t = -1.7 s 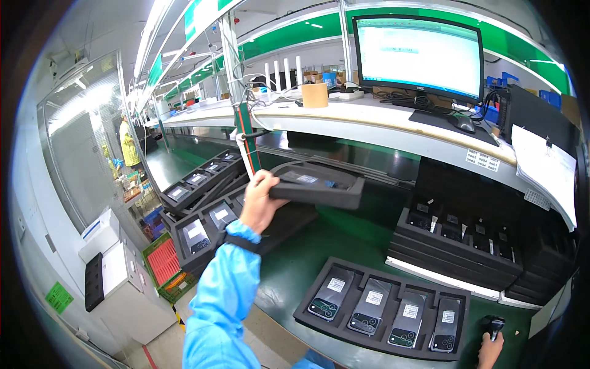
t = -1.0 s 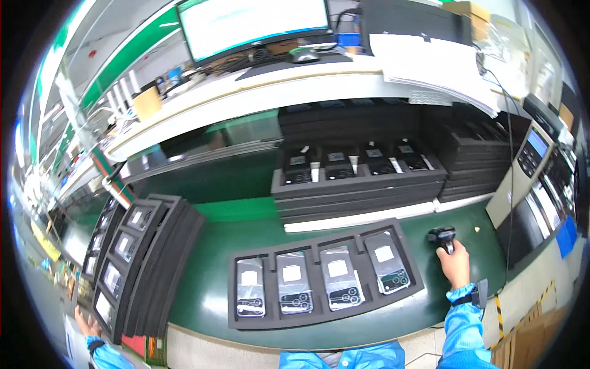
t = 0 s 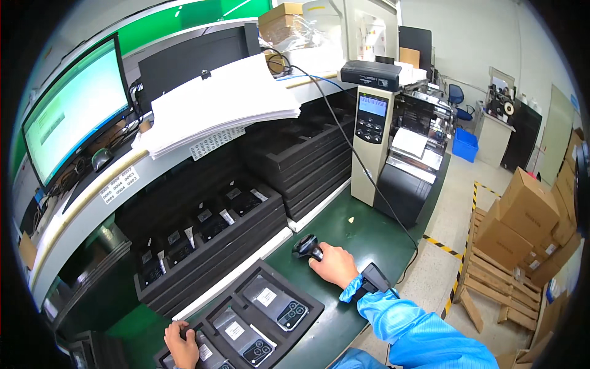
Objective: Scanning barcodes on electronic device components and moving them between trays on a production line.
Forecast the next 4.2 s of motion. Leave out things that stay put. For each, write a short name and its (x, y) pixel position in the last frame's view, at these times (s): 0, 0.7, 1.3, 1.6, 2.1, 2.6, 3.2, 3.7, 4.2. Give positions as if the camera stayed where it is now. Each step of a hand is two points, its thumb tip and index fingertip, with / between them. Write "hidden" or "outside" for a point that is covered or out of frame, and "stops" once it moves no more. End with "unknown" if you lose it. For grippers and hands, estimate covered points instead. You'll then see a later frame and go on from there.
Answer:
black handheld barcode scanner: (311, 249) (314, 252) (314, 252) (314, 252) (316, 244) (219, 350) (240, 330) (329, 235) (324, 236)
white printed label: (409, 143) (409, 138) (224, 330) (218, 366) (232, 356) stops
left hand: (191, 335)/(186, 329) (209, 329)/(194, 322) (193, 324)/(197, 326) (198, 322)/(199, 323) (209, 326)/(208, 322) (168, 344)/(168, 342) (173, 346)/(169, 342) (200, 346)/(181, 330) (200, 341)/(186, 330)
right hand: (314, 262)/(322, 254) (395, 133)/(387, 146) (251, 339)/(259, 342) (247, 365)/(262, 366) (329, 254)/(335, 233) (227, 352)/(224, 349) (253, 334)/(249, 324) (335, 247)/(335, 240) (329, 242)/(332, 240)

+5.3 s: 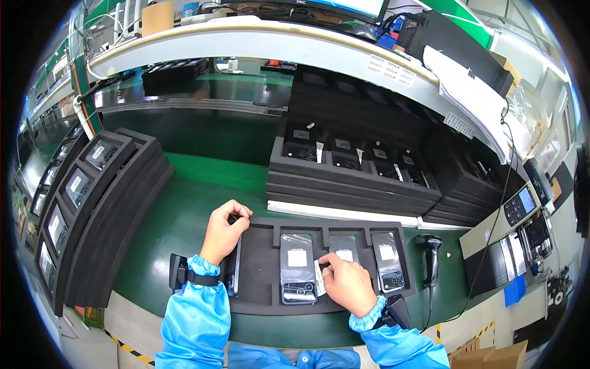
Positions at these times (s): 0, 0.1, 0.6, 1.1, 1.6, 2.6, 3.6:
white printed label: hidden hidden hidden hidden (520, 243) (520, 243) (452, 234)
right hand: (328, 270)/(323, 263) (329, 272)/(325, 263) (332, 260)/(322, 246) (327, 266)/(318, 248) (330, 264)/(320, 245) (420, 245)/(427, 235) (420, 244)/(413, 244)

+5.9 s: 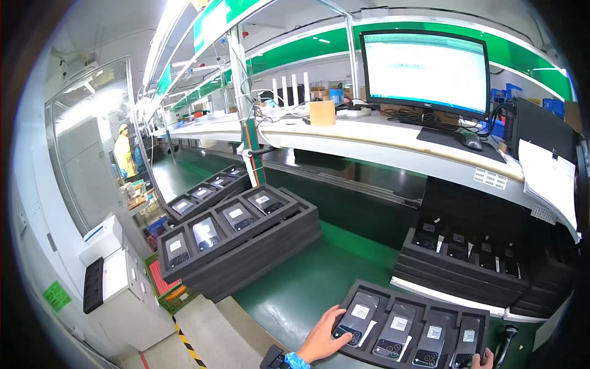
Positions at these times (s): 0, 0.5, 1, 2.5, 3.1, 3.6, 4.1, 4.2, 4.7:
black foam tray of four phones: (223, 226) (223, 226) (223, 226) (223, 226) (223, 226) (222, 223) (231, 221) (232, 218) (253, 224)
black foam tray of four phones: (414, 332) (414, 337) (458, 302) (476, 242) stops
black foam tray of four phones: (235, 243) (235, 243) (235, 243) (235, 243) (235, 243) (235, 243) (243, 242) (244, 240) (268, 243)
bagged dark phone with white sticker: (395, 331) (395, 331) (435, 297) (463, 236) stops
bagged dark phone with white sticker: (357, 318) (357, 318) (386, 281) (430, 225) stops
bagged dark phone with white sticker: (265, 202) (265, 202) (265, 202) (265, 202) (265, 202) (265, 202) (276, 198) (278, 196) (285, 194)
bagged dark phone with white sticker: (239, 217) (239, 217) (239, 217) (239, 217) (239, 217) (239, 217) (248, 211) (250, 210) (268, 213)
white printed label: (406, 348) (406, 348) (442, 322) (469, 247) hidden hidden hidden hidden hidden
white printed label: (367, 333) (367, 333) (394, 304) (442, 236) stops
left hand: (350, 335)/(342, 310) (339, 317)/(337, 307) (346, 304)/(355, 295) (400, 256)/(395, 233) (245, 306)/(249, 303) (165, 256)/(158, 255) (177, 257)/(176, 251) (180, 253)/(182, 248) (214, 278)/(198, 272)
right hand: (478, 355)/(488, 349) (499, 357)/(489, 354) (539, 329)/(534, 314) (441, 300)/(441, 296) (430, 309)/(427, 309) stops

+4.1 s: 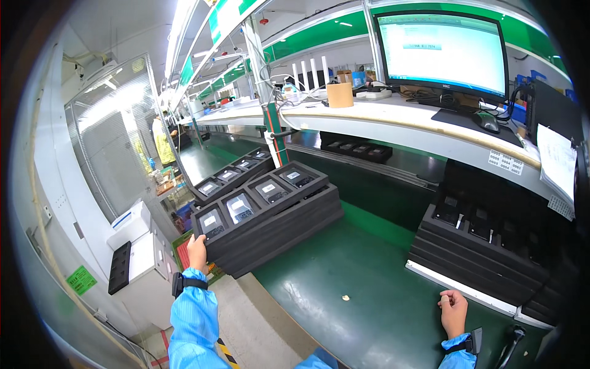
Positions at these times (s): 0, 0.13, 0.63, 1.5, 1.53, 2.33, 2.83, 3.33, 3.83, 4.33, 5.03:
black foam tray of four phones: (255, 201) (257, 198) (276, 204) (279, 260) (281, 264) (353, 309) (410, 312) (409, 321) (409, 324) (392, 292) (405, 295)
black foam tray of four phones: (265, 220) (266, 218) (287, 221) (295, 283) (298, 286) (348, 352) (388, 351) (387, 360) (394, 361) (370, 335) hidden
bagged dark phone with white sticker: (297, 178) (299, 177) (305, 174) (328, 220) (332, 225) (419, 315) (458, 341) (458, 349) (453, 355) (452, 317) (455, 321)
bagged dark phone with white sticker: (270, 191) (272, 189) (288, 192) (298, 245) (300, 250) (379, 314) (427, 324) (428, 332) (424, 335) (409, 297) (418, 317)
left hand: (202, 235)/(201, 230) (205, 231)/(207, 227) (235, 253)/(220, 249) (219, 337)/(227, 322) (216, 342)/(225, 326) (252, 310)/(266, 295) (328, 284)/(334, 269) (326, 295)/(342, 272) (326, 296)/(343, 272) (314, 259)/(326, 252) (375, 329)/(393, 325)
right hand: (445, 296)/(442, 295) (444, 296)/(441, 296) (443, 296)/(441, 296) (445, 296)/(442, 296) (445, 296)/(443, 295) (432, 333)/(441, 323) outside/(468, 356) outside/(470, 368) outside (483, 347)/(469, 337) (503, 352)/(521, 345)

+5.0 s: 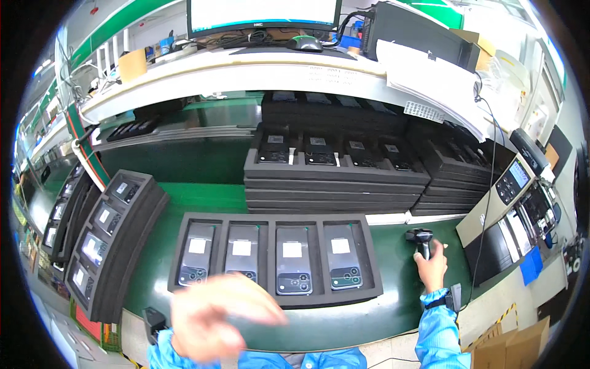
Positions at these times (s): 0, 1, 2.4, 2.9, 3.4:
black handheld barcode scanner: (422, 244) (397, 255) (409, 238) stops
left hand: (242, 333)/(262, 316) (352, 234)/(354, 222) (356, 222)/(349, 218) stops
right hand: (419, 255)/(434, 242) (390, 261)/(390, 257) (405, 244)/(415, 242) stops

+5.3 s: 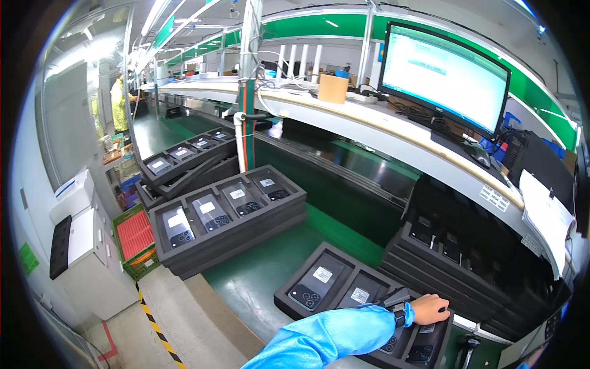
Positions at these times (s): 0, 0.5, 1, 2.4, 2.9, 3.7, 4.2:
black handheld barcode scanner: (469, 348) (469, 348) (469, 348) (418, 342) (466, 345) stops
bagged dark phone with white sticker: (389, 343) (389, 343) (389, 343) (389, 343) (389, 343) (389, 332) (390, 330)
left hand: (447, 314)/(437, 312) (442, 316)/(435, 313) (436, 311)/(435, 309) (389, 287)/(384, 285) (404, 306)/(410, 298) stops

